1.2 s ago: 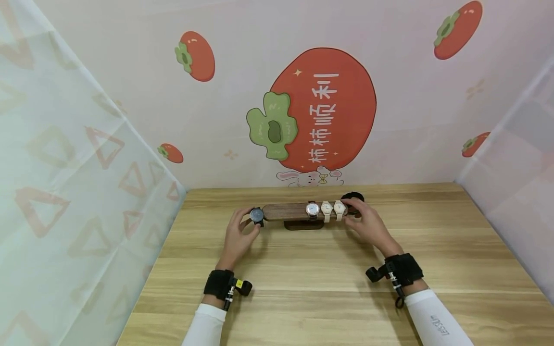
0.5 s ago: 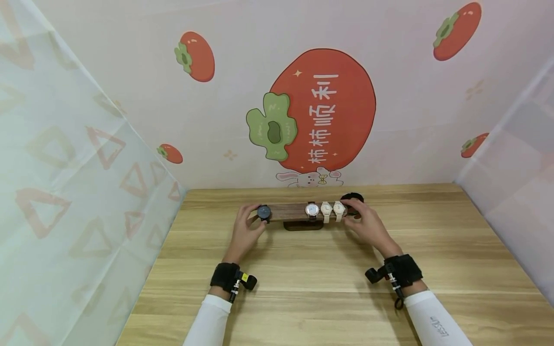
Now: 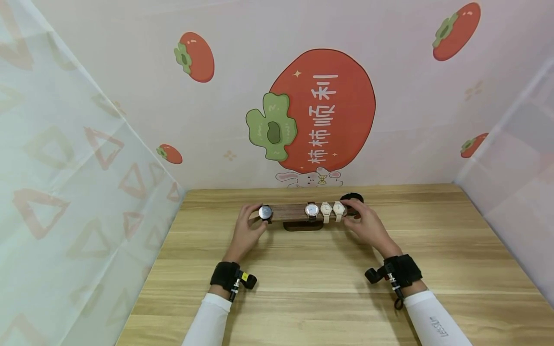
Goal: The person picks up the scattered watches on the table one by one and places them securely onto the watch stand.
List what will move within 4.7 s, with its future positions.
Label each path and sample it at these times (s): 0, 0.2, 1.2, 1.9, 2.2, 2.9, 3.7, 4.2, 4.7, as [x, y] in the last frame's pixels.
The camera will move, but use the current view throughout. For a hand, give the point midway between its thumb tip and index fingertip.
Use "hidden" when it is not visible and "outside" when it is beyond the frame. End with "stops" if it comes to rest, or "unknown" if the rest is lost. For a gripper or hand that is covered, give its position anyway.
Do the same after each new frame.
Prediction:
slim dark watch with blue-gray dial: [266, 212] [267, 213] [274, 211] [283, 211] [285, 211] [293, 210] stops
left hand: [261, 214] [262, 214] [269, 213] [279, 213] [281, 213] [289, 212] [293, 211] [288, 211] [269, 211]

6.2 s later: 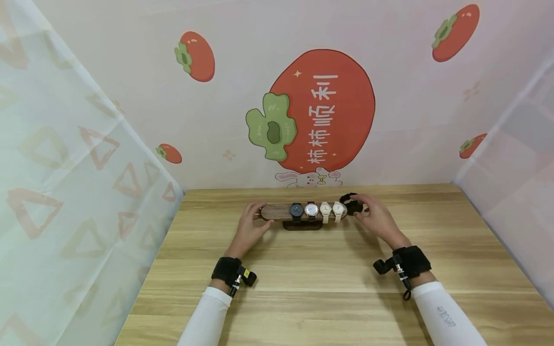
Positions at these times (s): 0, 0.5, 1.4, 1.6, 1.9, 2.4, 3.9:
chunky black sports watch: [351, 203] [351, 203] [351, 206] [351, 207] [352, 212] [349, 220] [325, 237]
left hand: [266, 213] [266, 213] [267, 212] [266, 213] [264, 212] [260, 220] [304, 237]
right hand: [350, 206] [354, 204] [352, 207] [352, 209] [351, 211] [348, 218] [323, 227]

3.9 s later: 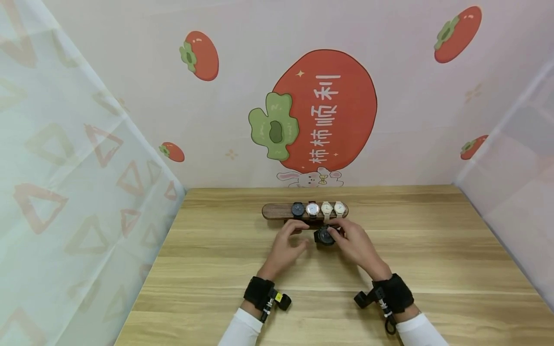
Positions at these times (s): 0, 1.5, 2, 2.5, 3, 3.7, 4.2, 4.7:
chunky black sports watch: [326, 235] [316, 227] [316, 229] stops
right hand: [324, 227] [316, 225] [315, 229] [320, 229] [318, 231] [314, 229] [310, 232] [311, 234]

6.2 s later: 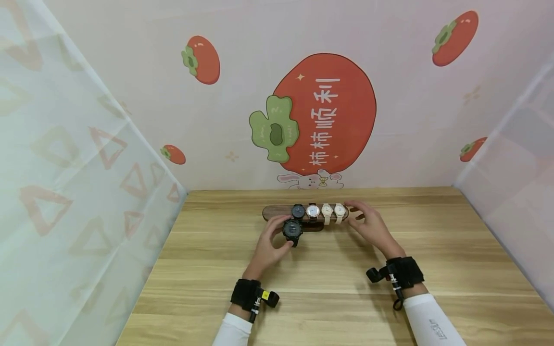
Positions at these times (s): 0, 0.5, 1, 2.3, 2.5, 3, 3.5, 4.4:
chunky black sports watch: [293, 230] [278, 226] [270, 224] [263, 215] [264, 214] [265, 213] [267, 213] [274, 212]
left hand: [288, 230] [275, 226] [264, 224] [258, 215] [260, 216] [260, 214] [262, 213] [269, 212]

